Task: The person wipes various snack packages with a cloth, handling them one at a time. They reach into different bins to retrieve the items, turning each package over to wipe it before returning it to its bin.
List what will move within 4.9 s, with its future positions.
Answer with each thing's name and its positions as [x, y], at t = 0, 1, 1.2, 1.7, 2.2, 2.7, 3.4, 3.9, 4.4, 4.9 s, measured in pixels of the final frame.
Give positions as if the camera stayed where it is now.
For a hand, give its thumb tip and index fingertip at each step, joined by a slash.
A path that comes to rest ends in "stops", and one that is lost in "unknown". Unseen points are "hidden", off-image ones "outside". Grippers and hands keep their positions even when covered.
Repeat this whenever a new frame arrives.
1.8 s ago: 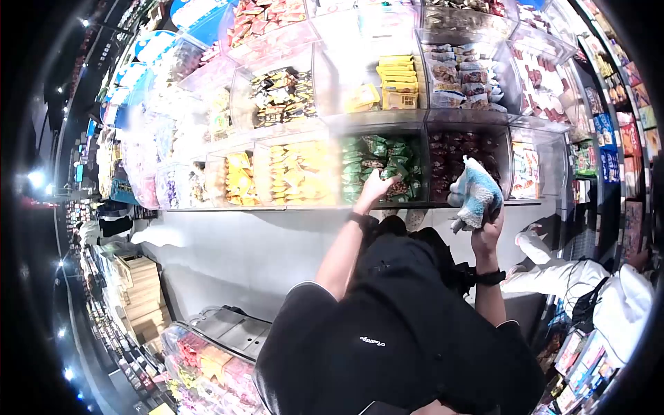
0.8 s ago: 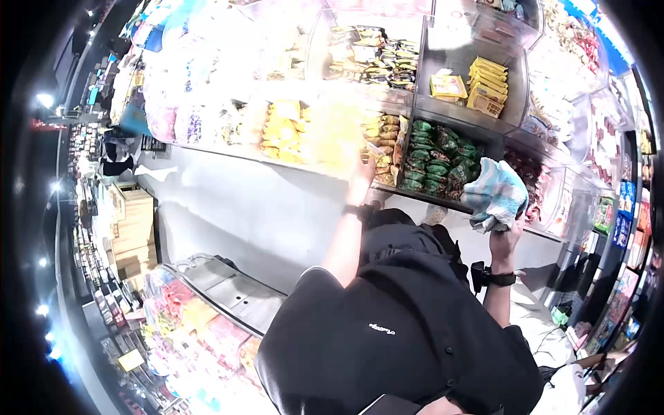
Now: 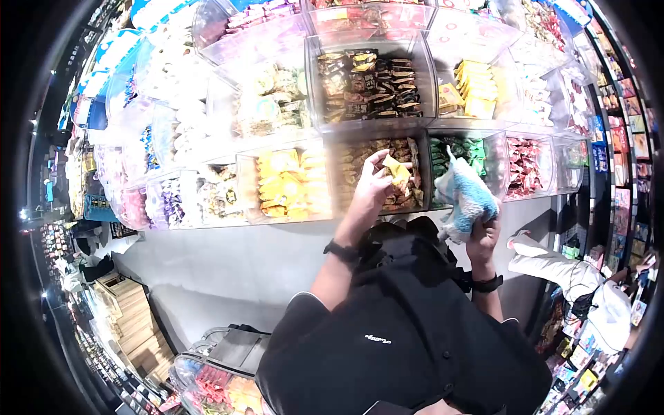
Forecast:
blue and white striped cloth: [466, 196] [425, 193] [432, 189] [439, 193] [448, 194] [427, 187] [452, 177] [486, 197] [498, 203] [506, 210]
yellow snack packet: [396, 172] [402, 188] [408, 189] [401, 183] [416, 194] [401, 187] [406, 172] [369, 165] stops
left hand: [393, 177]/[389, 153] [406, 192]/[389, 156] [414, 195]/[410, 169] [416, 197]/[411, 164] [420, 191]/[409, 169] [402, 173]/[418, 176] [416, 173]/[411, 159] [381, 151]/[376, 144] [370, 101]/[354, 90] [372, 94]/[363, 73]
right hand: [476, 214]/[483, 196] [424, 216]/[438, 198] [438, 204]/[449, 187] [440, 209]/[453, 192] [452, 206]/[461, 186] [435, 199]/[442, 180] [460, 187]/[469, 171] [498, 203]/[503, 192] [508, 211]/[515, 205] [511, 217]/[519, 212]

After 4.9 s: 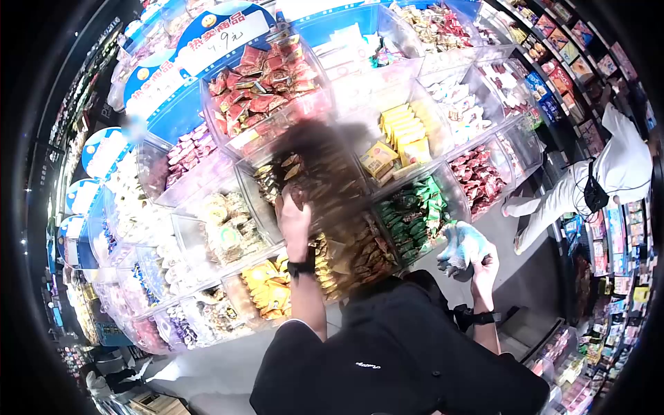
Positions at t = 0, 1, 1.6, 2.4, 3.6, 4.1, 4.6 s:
blue and white striped cloth: [465, 247] [504, 216] [533, 216] [540, 211] [534, 214] [524, 186] [511, 198]
black and yellow snack packet: [297, 191] [487, 222] [523, 219] [534, 214] [533, 224] [445, 204] [322, 194]
left hand: [305, 202]/[290, 186] [491, 222]/[489, 209] [529, 221]/[519, 205] [535, 211]/[528, 199] [536, 219]/[528, 205] [457, 206]/[447, 200] [335, 198]/[312, 190]
right hand: [471, 252]/[478, 242] [507, 223]/[510, 210] [536, 223]/[538, 210] [545, 218]/[544, 205] [538, 217]/[539, 206] [534, 184]/[531, 176] [525, 208]/[526, 198]

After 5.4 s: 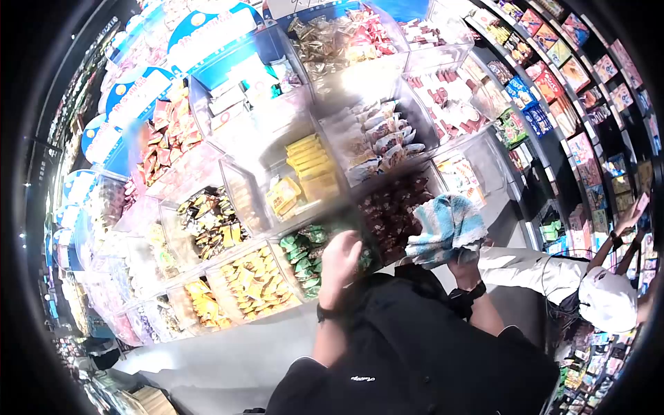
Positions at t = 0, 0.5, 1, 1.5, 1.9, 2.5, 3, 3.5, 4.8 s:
blue and white striped cloth: [446, 230] [483, 195] [495, 193] [498, 190] [492, 187] [493, 178] [501, 177] [497, 190] [494, 170]
dark red snack packet: hidden [411, 214] [420, 212] [421, 207] [481, 194] [499, 191] [500, 197] [498, 197] [506, 192]
left hand: [359, 243]/[354, 232] [408, 213]/[396, 208] [419, 214]/[409, 216] [416, 213]/[413, 210] [472, 200]/[456, 185] [507, 204]/[480, 176] [501, 197]/[479, 173] [477, 193]/[474, 185] [510, 208]/[498, 182]
right hand: [445, 250]/[455, 230] [494, 204]/[489, 191] [500, 209]/[501, 194] [498, 212]/[504, 195] [496, 212]/[494, 198] [497, 190]/[492, 173] [504, 185]/[504, 165] [500, 197]/[494, 180] [501, 179]/[498, 163]

